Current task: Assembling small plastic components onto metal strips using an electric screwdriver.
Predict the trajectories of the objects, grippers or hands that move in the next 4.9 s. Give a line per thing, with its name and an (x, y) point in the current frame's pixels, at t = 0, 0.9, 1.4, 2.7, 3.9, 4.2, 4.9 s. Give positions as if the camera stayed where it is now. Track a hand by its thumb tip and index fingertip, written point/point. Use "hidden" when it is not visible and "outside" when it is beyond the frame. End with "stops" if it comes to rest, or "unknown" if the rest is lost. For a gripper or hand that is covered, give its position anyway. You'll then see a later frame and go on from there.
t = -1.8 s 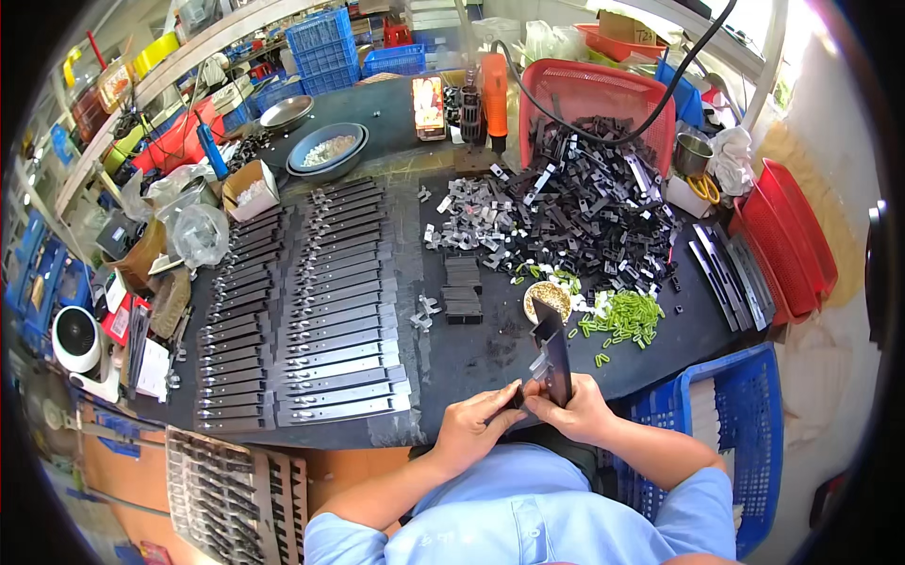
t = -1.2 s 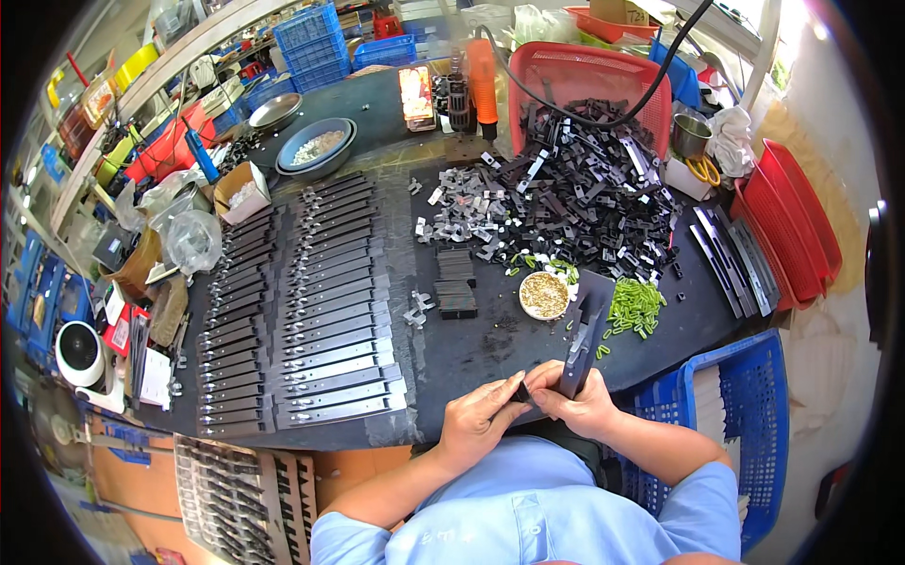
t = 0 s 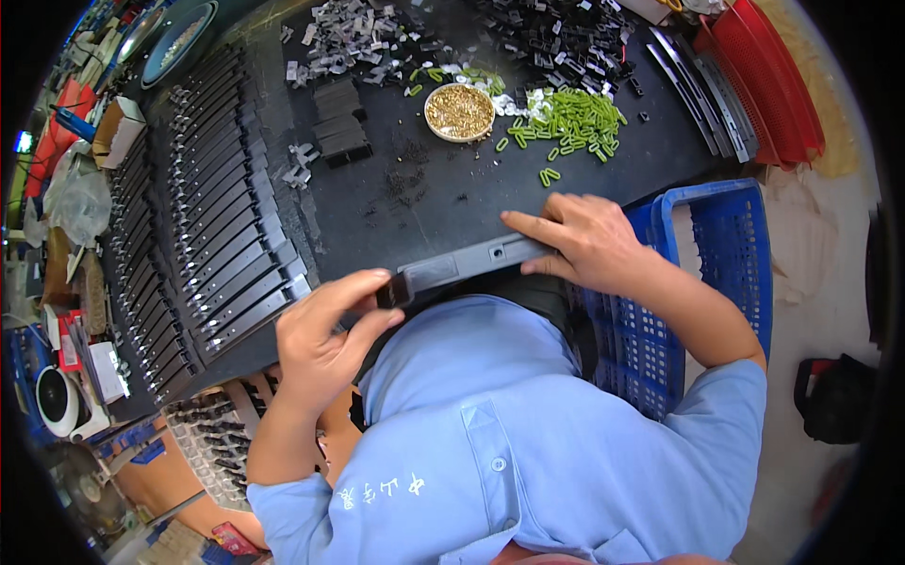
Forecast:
long dark metal strip: (478, 260) (468, 250) (301, 340) (276, 329) stops
left hand: (389, 311)/(379, 271) (433, 297)/(435, 263) (282, 368)/(257, 357) (269, 359)/(207, 330) (282, 380)/(233, 347) (276, 359)/(215, 336) (352, 343)/(332, 329)
right hand: (533, 266)/(515, 221) (525, 253)/(505, 213) (366, 347)/(320, 318) (246, 159)/(218, 142) outside (267, 59)/(249, 48) (474, 218)/(451, 171)

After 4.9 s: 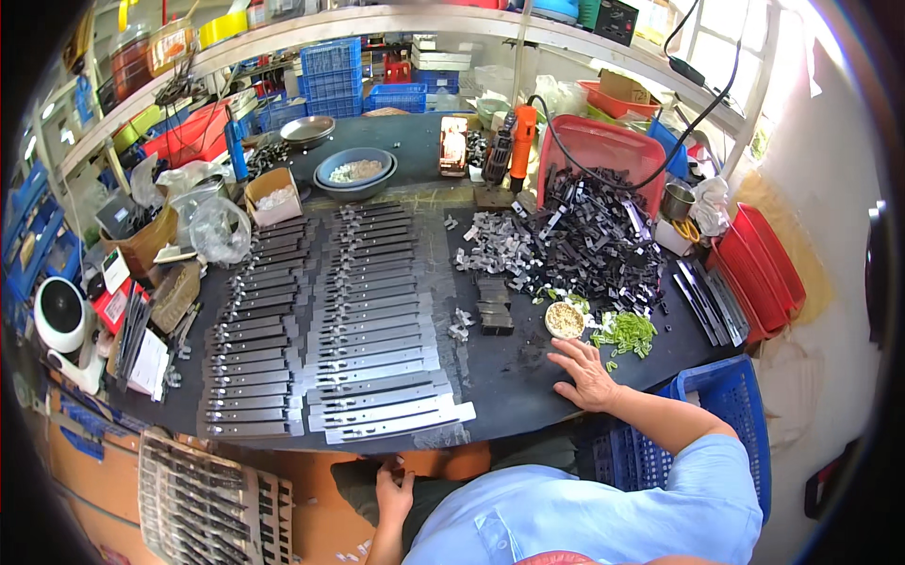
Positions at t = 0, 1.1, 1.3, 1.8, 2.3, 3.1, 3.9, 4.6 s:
orange electric screwdriver: (522, 141) (522, 141) (522, 141) (522, 141) (528, 144) (576, 159) (541, 350) (537, 342)
left hand: (412, 477)/(396, 461) (399, 469)/(396, 462) (391, 465)/(387, 457) (395, 456)/(389, 445) (364, 487)/(353, 483) (386, 502)/(379, 489) (172, 287)/(174, 282) (186, 289)/(185, 289)
right hand: (558, 389)/(553, 355) (573, 388)/(583, 348) (569, 390)/(573, 349) (557, 320)/(564, 281) (522, 153)/(536, 142) (572, 165)/(569, 152) (526, 386)/(528, 326) (515, 380)/(528, 324)

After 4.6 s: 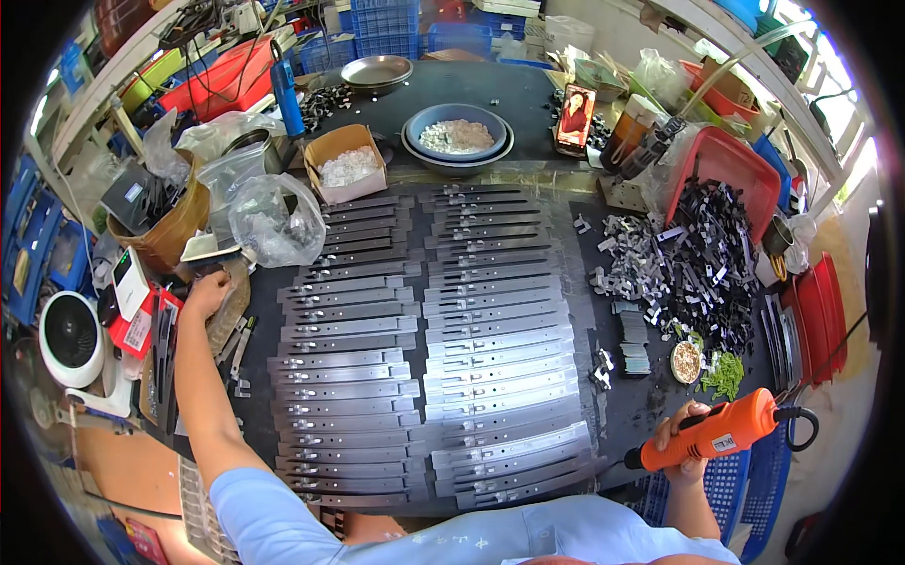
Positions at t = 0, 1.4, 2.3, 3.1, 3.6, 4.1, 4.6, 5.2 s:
orange electric screwdriver: (710, 434) (704, 442) (714, 432) (736, 495) (734, 508) (708, 449) (686, 462) (729, 510)
handful of small brass screws: hidden hidden hidden hidden hidden (524, 506) (519, 501) (552, 507)
left hand: (228, 284)/(226, 281) (224, 277)/(216, 280) (352, 415)/(371, 398) (535, 496)/(547, 497) (545, 494)/(558, 496) (537, 494)/(545, 488) (538, 488)/(542, 482) (546, 486)/(556, 496)
right hand: (684, 467)/(696, 403) (676, 476)/(692, 410) (663, 471)/(681, 402) (718, 528)/(724, 445) (698, 553)/(707, 463) (630, 507)/(637, 438) (598, 517)/(607, 475) (675, 547)/(690, 471)

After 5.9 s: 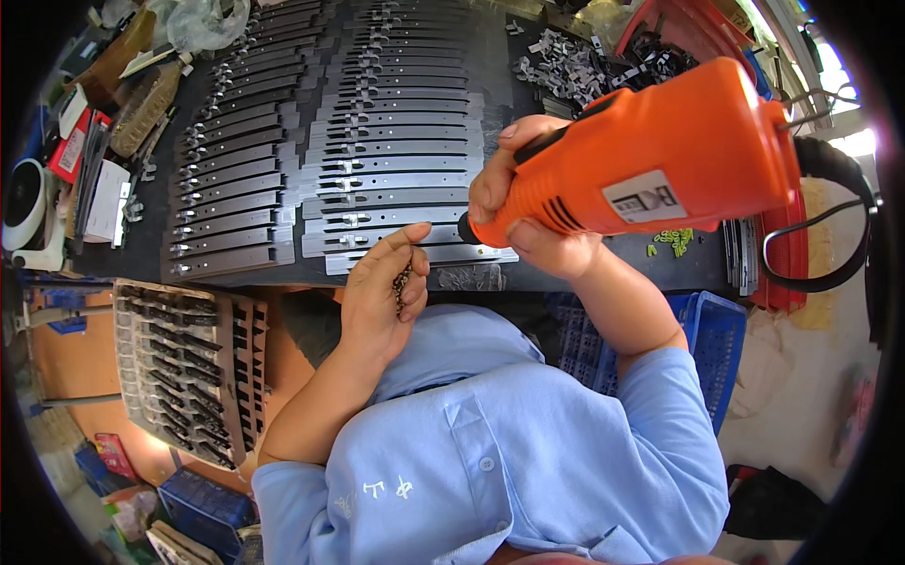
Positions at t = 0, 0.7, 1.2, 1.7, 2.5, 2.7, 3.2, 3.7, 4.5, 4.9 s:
orange electric screwdriver: (629, 162) (592, 161) (554, 196) (707, 161) (595, 115) (582, 106) (575, 111) (680, 78) (578, 56) (545, 61)
handful of small brass screws: (402, 284) (399, 267) (394, 256) (396, 266) (401, 282) (400, 279) hidden hidden (405, 252) (400, 248)
left hand: (399, 238)/(426, 230) (400, 231)/(416, 227) (416, 247)/(420, 243) (426, 244)/(436, 248) (395, 238)/(422, 232) (399, 240)/(410, 232) (408, 232)/(417, 228) (423, 211)/(440, 230) (404, 215)/(424, 197) (399, 208)/(414, 201)
right hand: (504, 246)/(496, 128) (463, 241)/(452, 139) (465, 247)/(466, 193) (618, 256)/(588, 88) (501, 183)/(493, 89) (483, 176)/(482, 103) (469, 185)/(468, 113) (596, 177)/(532, 10) (495, 121)/(488, 59) (457, 138)/(456, 84)

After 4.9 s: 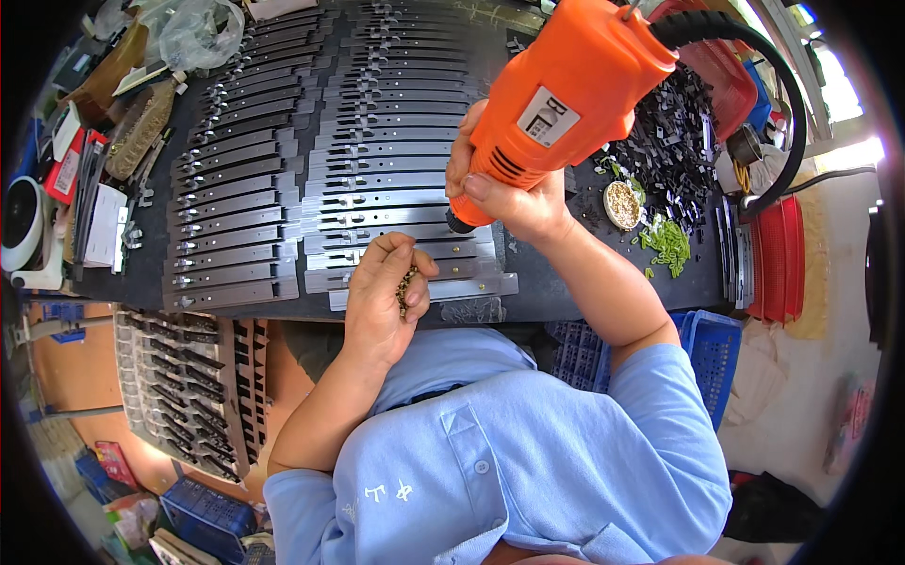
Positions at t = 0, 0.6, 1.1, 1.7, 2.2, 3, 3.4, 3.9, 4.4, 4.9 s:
orange electric screwdriver: (554, 106) (679, 118) (567, 105) (557, 117) (683, 118) (551, 92) (659, 80) (680, 96) (544, 64) (521, 66)
handful of small brass screws: (404, 287) (428, 284) (400, 280) (402, 274) (432, 263) (428, 260) (426, 259) (429, 256) (410, 257) (403, 249)
left hand: (402, 247)/(417, 240) (428, 238)/(446, 249) (400, 241)/(419, 223) (395, 221)/(411, 233) (425, 217)/(445, 238) (402, 216)/(417, 213) (424, 212)/(444, 222) (424, 210)/(446, 222) (409, 223)/(429, 205) (401, 196)/(422, 197)
right hand: (463, 188)/(462, 127) (618, 198)/(526, 43) (463, 181)/(463, 111) (450, 191)/(457, 119) (582, 191)/(552, 46) (457, 157)/(461, 101) (588, 147)/(531, 22) (585, 156)/(549, 26) (461, 126)/(465, 72) (451, 129)/(454, 79)

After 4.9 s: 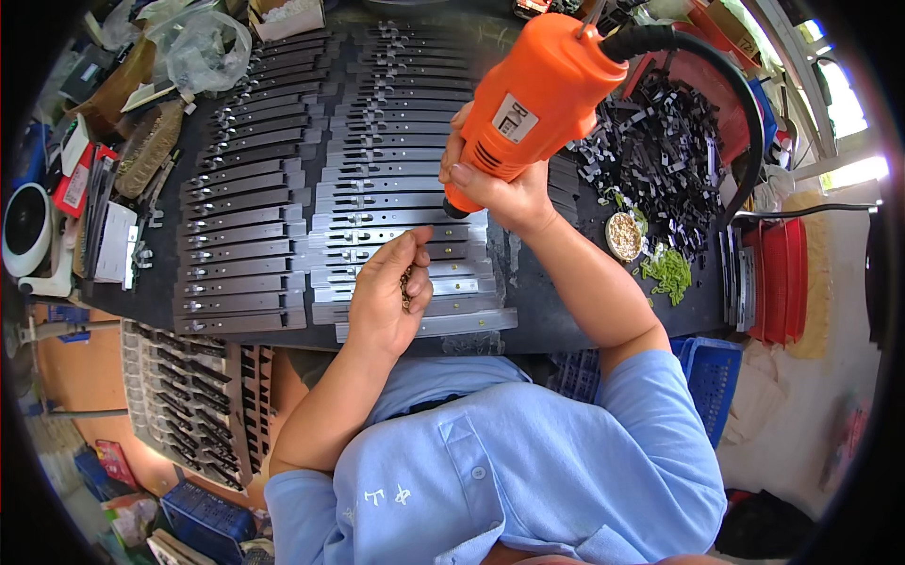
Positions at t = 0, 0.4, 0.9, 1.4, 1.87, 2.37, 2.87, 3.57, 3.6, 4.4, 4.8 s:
orange electric screwdriver: (523, 110) (655, 121) (666, 138) (540, 91) (519, 90) (645, 98) (522, 71) (633, 67) (631, 64) (571, 52) (512, 60)
handful of small brass screws: (406, 287) (428, 269) (438, 273) (415, 273) (409, 277) (434, 255) (412, 260) (430, 239) (432, 239) (413, 235) hidden
left hand: (405, 236)/(425, 236) (412, 226)/(440, 248) (418, 222)/(449, 258) (410, 239)/(431, 227) (416, 227)/(426, 217) (425, 215)/(439, 235) (410, 224)/(423, 216) (418, 200)/(438, 218) (422, 200)/(441, 219) (407, 191)/(434, 192) (420, 202)/(430, 197)
right hand: (452, 175)/(456, 123) (600, 192)/(532, 57) (587, 213)/(552, 68) (462, 145)/(469, 100) (455, 149)/(463, 97) (575, 163)/(522, 49) (454, 125)/(462, 84) (552, 112)/(513, 25) (561, 113)/(514, 21) (486, 106)/(489, 54) (452, 114)/(457, 75)

